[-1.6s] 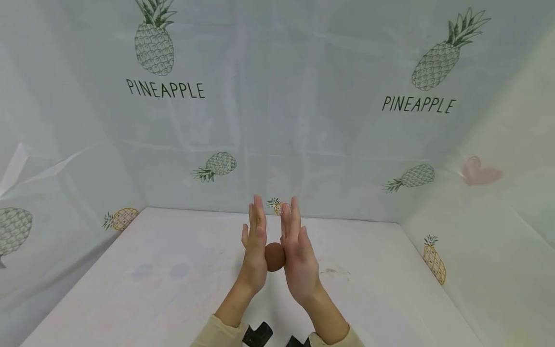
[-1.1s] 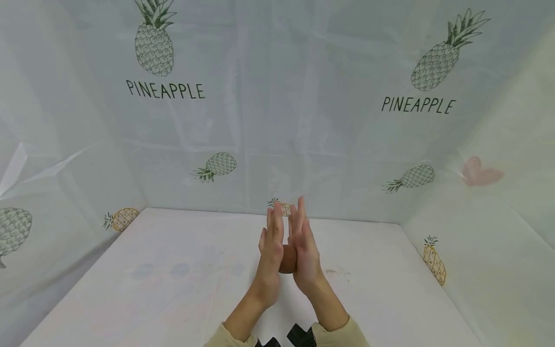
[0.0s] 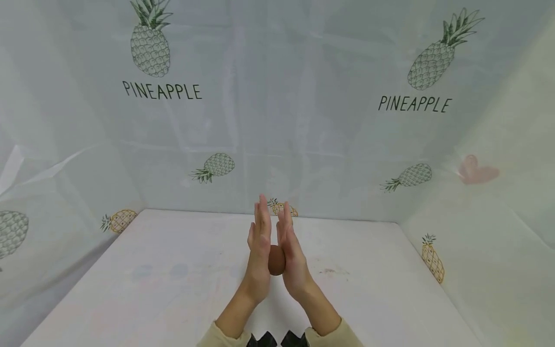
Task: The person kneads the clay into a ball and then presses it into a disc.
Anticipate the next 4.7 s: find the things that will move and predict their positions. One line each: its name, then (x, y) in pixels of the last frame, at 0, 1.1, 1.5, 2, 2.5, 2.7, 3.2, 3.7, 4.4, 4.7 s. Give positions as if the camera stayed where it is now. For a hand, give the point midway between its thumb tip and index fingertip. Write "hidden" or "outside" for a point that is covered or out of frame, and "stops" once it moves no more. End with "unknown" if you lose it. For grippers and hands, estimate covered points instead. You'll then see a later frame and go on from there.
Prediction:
brown clay lump: (277, 260) (273, 258) (284, 261) (274, 257) (287, 258) (274, 259) (265, 258) (291, 258) (271, 259) (282, 259)
left hand: (263, 218) (258, 214) (277, 222) (257, 216) (272, 224) (255, 217) (246, 211) (278, 227) (252, 215) (266, 221)
right hand: (291, 214) (295, 212) (297, 211) (304, 211) (309, 209) (291, 214) (291, 217) (313, 206) (292, 218) (313, 208)

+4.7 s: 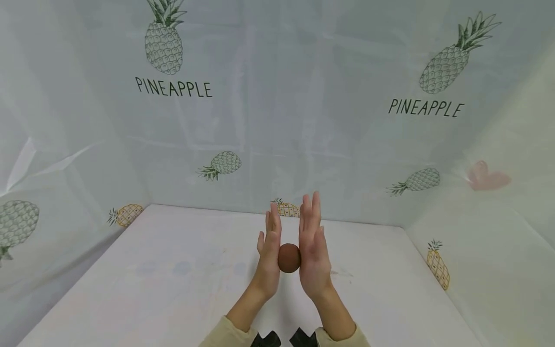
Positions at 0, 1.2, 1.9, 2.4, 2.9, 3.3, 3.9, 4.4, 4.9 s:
brown clay lump: (289, 258) (294, 261) (282, 258) (280, 261) (281, 260) (296, 260) (276, 259) (297, 258) (291, 259)
left hand: (273, 220) (282, 224) (266, 216) (266, 216) (266, 215) (286, 224) (260, 212) (282, 223) (282, 220)
right hand: (321, 209) (314, 209) (308, 212) (296, 215) (301, 215) (316, 209) (292, 218) (321, 208) (307, 210)

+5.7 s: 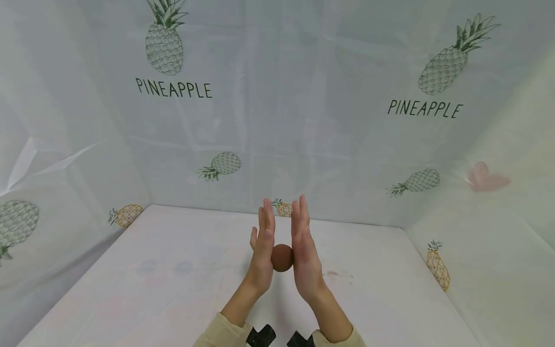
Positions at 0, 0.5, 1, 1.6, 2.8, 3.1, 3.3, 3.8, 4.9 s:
brown clay lump: (282, 257) (294, 260) (274, 260) (286, 260) (284, 260) (295, 261) (292, 261) (277, 261) (276, 262)
left hand: (267, 216) (282, 225) (260, 213) (273, 220) (268, 219) (281, 225) (279, 223) (260, 214) (261, 215)
right hand: (307, 212) (312, 210) (291, 219) (308, 214) (310, 214) (320, 209) (314, 211) (300, 217) (295, 220)

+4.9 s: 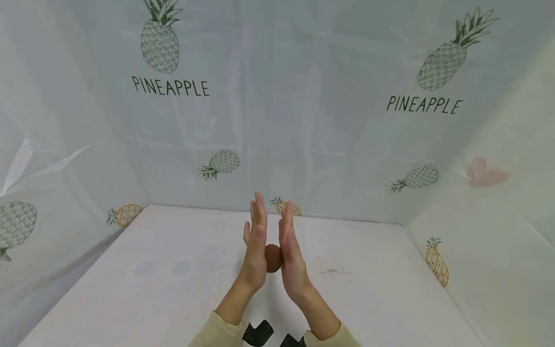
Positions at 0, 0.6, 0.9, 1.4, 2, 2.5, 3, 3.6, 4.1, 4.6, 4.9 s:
brown clay lump: (273, 258) (287, 257) (286, 258) (276, 257) (291, 259) (271, 259) (286, 259) (281, 260) (278, 257) (291, 260) (277, 258)
left hand: (259, 212) (273, 219) (274, 218) (262, 213) (279, 222) (257, 211) (271, 218) (271, 217) (262, 214) (281, 223) (264, 214)
right hand: (292, 217) (311, 209) (304, 211) (298, 215) (311, 209) (288, 217) (310, 209) (298, 212) (303, 211) (311, 208) (295, 213)

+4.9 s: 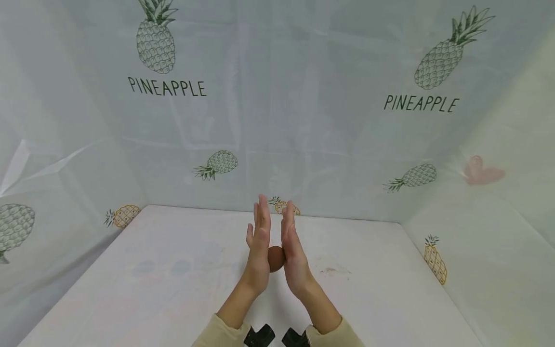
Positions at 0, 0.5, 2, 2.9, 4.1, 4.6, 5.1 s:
brown clay lump: (276, 258) (283, 258) (292, 258) (280, 259) (271, 258) (296, 259) (274, 259)
left hand: (263, 214) (270, 218) (280, 223) (267, 217) (255, 212) (284, 225) (262, 214)
right hand: (294, 213) (309, 208) (315, 206) (303, 210) (293, 215) (324, 204) (287, 215)

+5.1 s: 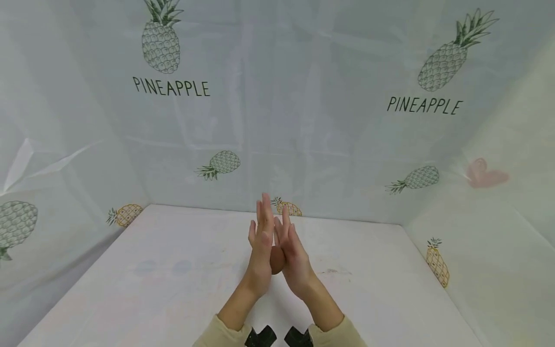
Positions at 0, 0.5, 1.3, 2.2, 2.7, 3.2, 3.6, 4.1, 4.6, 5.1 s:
brown clay lump: (277, 259) (272, 255) (280, 258) (299, 257) (274, 260) (278, 254) (291, 257) (282, 258) (281, 256) (309, 250)
left hand: (265, 214) (253, 210) (265, 216) (289, 225) (260, 213) (263, 214) (277, 222) (264, 220) (260, 216) (258, 215)
right hand: (290, 215) (300, 213) (291, 215) (320, 205) (282, 219) (303, 211) (309, 209) (301, 211) (301, 210) (316, 208)

